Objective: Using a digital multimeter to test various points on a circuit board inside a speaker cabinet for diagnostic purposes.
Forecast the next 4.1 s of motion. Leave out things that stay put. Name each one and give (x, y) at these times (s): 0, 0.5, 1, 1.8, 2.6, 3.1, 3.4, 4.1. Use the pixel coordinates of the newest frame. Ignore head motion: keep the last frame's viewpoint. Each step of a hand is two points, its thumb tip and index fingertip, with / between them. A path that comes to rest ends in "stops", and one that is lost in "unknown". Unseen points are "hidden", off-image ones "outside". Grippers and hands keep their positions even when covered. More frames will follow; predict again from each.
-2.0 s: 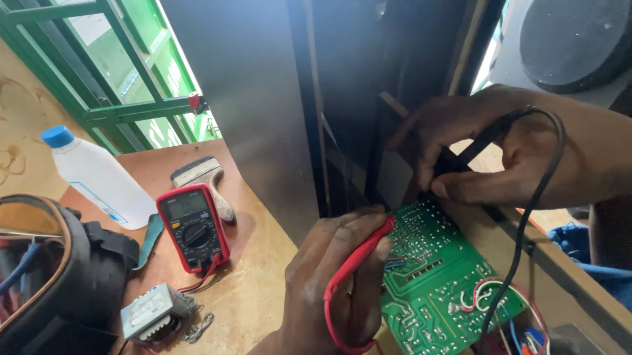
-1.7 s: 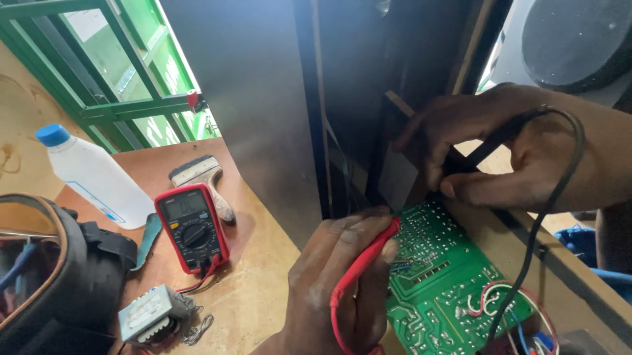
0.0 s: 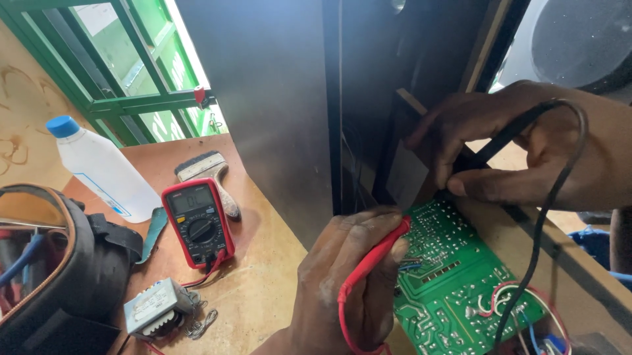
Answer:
red multimeter probe: (378, 252) (379, 253) (377, 253) (377, 253) (376, 252) (376, 251) (377, 250) (325, 240)
black multimeter probe: (494, 147) (492, 148) (491, 149) (492, 154) (515, 176) (510, 182) (511, 179) (479, 152)
left hand: (398, 246)/(402, 217) (399, 248)/(402, 220) (396, 247)/(399, 219) (396, 245)/(400, 218) (392, 242)/(397, 217) (393, 243)/(397, 217) (395, 243)/(399, 217) (352, 239)/(368, 214)
right hand: (446, 184)/(488, 159) (443, 179)/(503, 138) (444, 179)/(538, 124) (430, 193)/(421, 196) (479, 205)/(459, 191) (473, 214)/(459, 196) (474, 211)/(458, 196) (440, 182)/(425, 181)

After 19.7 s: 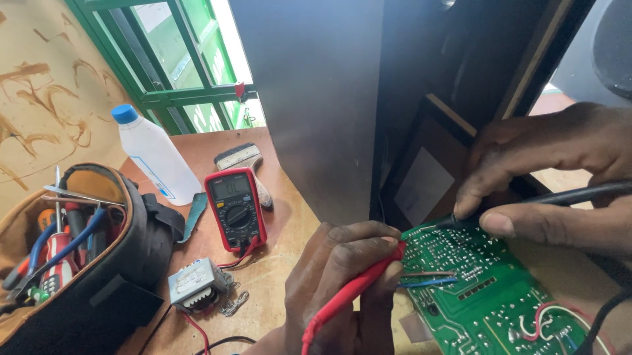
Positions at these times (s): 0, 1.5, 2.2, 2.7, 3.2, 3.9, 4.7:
right hand: (479, 222)/(454, 215) (482, 225)/(461, 218) (480, 224)/(458, 218) (483, 226)/(462, 218) (482, 230)/(464, 219) stops

